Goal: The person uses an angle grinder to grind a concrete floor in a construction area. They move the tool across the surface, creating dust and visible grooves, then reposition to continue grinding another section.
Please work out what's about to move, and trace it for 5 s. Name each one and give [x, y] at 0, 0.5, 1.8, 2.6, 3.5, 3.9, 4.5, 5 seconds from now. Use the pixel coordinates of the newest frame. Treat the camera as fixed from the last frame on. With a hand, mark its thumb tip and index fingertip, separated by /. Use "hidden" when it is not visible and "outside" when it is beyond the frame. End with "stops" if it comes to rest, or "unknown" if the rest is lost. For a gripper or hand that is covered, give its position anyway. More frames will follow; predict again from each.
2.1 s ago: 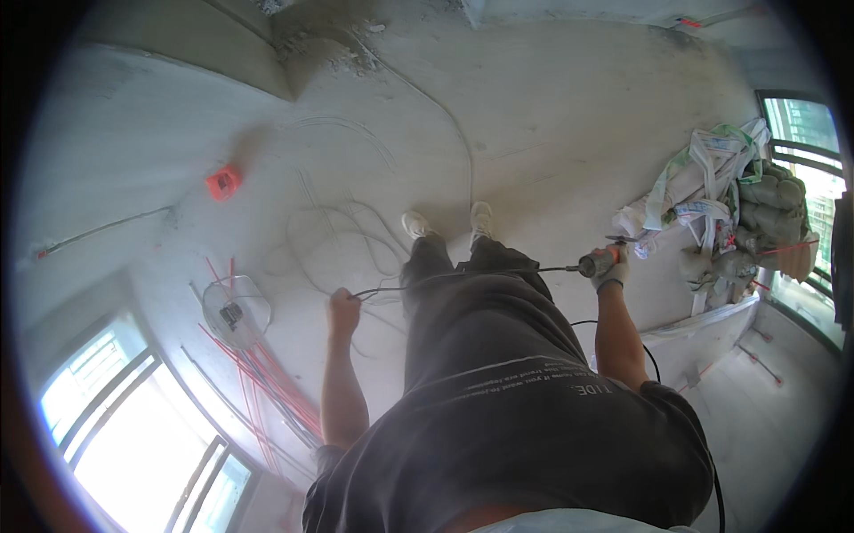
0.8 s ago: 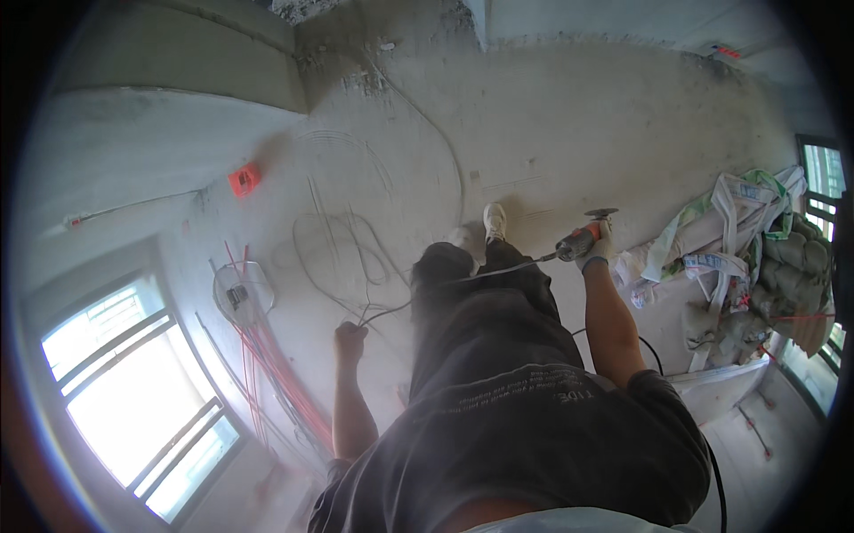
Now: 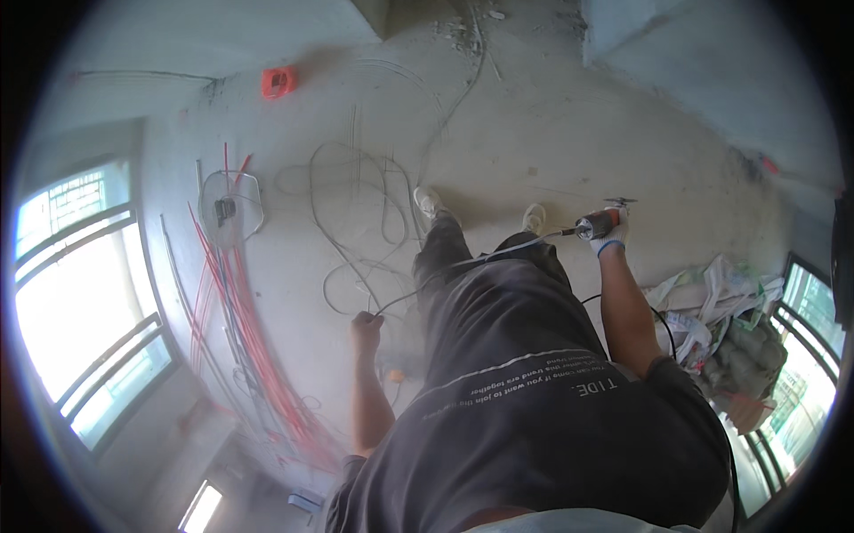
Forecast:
orange and black angle grinder: [600, 223] [577, 195] [530, 124] [423, 105] [475, 157] [489, 132] [568, 196] [571, 262]
long grey power cable: [382, 309] [332, 247] [293, 121] [234, 77] [265, 132] [360, 100] [421, 115] [410, 164]
left hand: [378, 319]/[372, 321] [322, 257]/[318, 261] [286, 128]/[285, 131] [217, 74]/[214, 75] [243, 125]/[238, 121] [368, 143]/[385, 122] [438, 153]/[425, 150] [386, 167]/[386, 160]
right hand: [623, 211]/[609, 210] [604, 179]/[590, 178] [570, 124]/[563, 123] [457, 96]/[455, 103] [511, 146]/[495, 141] [528, 131]/[507, 123] [602, 203]/[589, 191] [603, 287]/[597, 275]

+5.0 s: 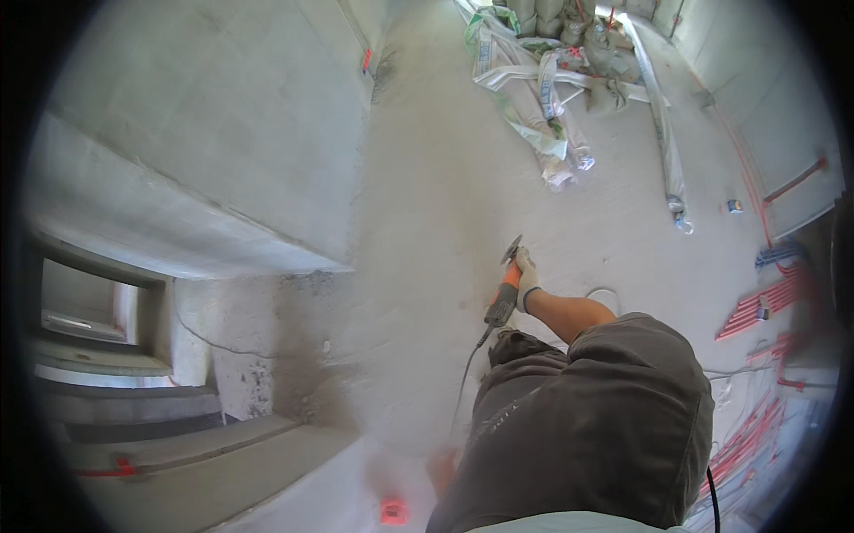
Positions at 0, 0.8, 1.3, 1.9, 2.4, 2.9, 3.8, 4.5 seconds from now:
orange and black angle grinder: [508, 286] [490, 255] [497, 232] [507, 239] [507, 232] [500, 238] [509, 238] [474, 240]
long grey power cable: [451, 433] [445, 412] [447, 391] [444, 398] [440, 389] [440, 400] [464, 426] [451, 422]
left hand: [454, 452]/[449, 451] [443, 415]/[436, 423] [447, 391]/[443, 401] [446, 390]/[442, 391] [446, 381]/[438, 393] [446, 403]/[437, 407] [461, 413]/[457, 421] [538, 375]/[538, 380]
right hand: [521, 248]/[514, 253] [504, 221]/[498, 228] [510, 198]/[503, 206] [522, 207]/[515, 215] [517, 205]/[514, 214] [512, 208]/[509, 215] [511, 204]/[508, 213] [464, 224]/[468, 227]

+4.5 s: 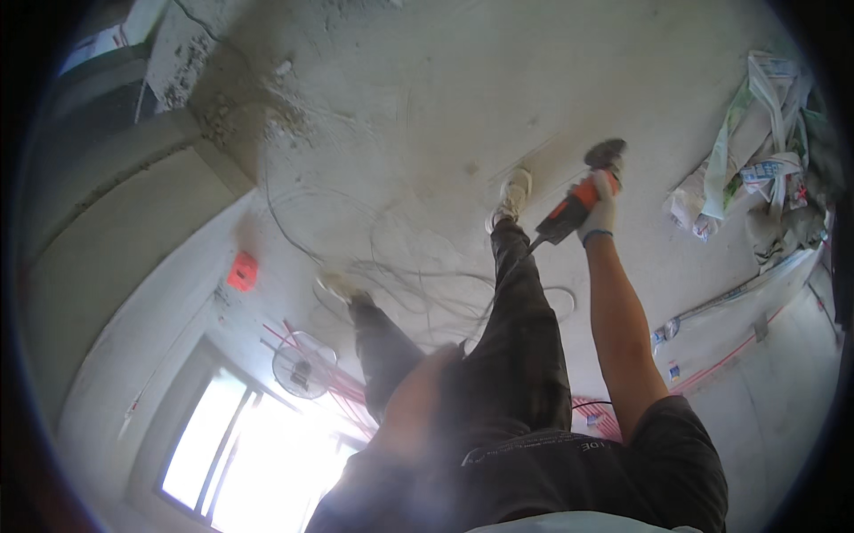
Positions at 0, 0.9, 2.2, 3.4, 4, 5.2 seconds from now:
orange and black angle grinder: [580, 199] [456, 215] [456, 215] [444, 200] [446, 200] [440, 195]
left hand: [458, 334]/[453, 334] [452, 256]/[463, 250] [478, 243]/[469, 243] [465, 219]/[450, 224] [467, 226]/[453, 224] [460, 221]/[445, 222]
right hand: [600, 177]/[595, 175] [449, 195]/[457, 194] [442, 204]/[458, 199] [429, 184]/[445, 180] stops

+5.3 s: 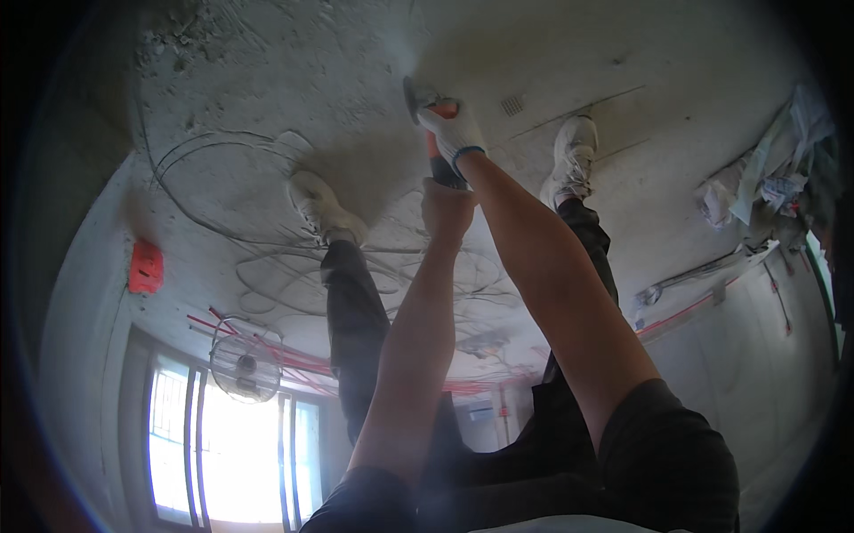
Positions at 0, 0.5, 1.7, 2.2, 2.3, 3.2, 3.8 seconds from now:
orange and black angle grinder: [438, 143] [431, 136] [417, 110] [421, 131] [422, 133] [456, 191] [444, 151]
left hand: [475, 191]/[443, 186] [468, 187]/[436, 180] [442, 174]/[418, 160] [452, 193]/[430, 180] [453, 193]/[431, 181] [489, 243]/[466, 233] [482, 204]/[459, 197]
right hand: [419, 114]/[442, 106] [415, 106]/[439, 101] [403, 77]/[426, 76] [406, 98]/[419, 99] [406, 98]/[420, 99] [441, 174]/[471, 150] [423, 126]/[447, 118]

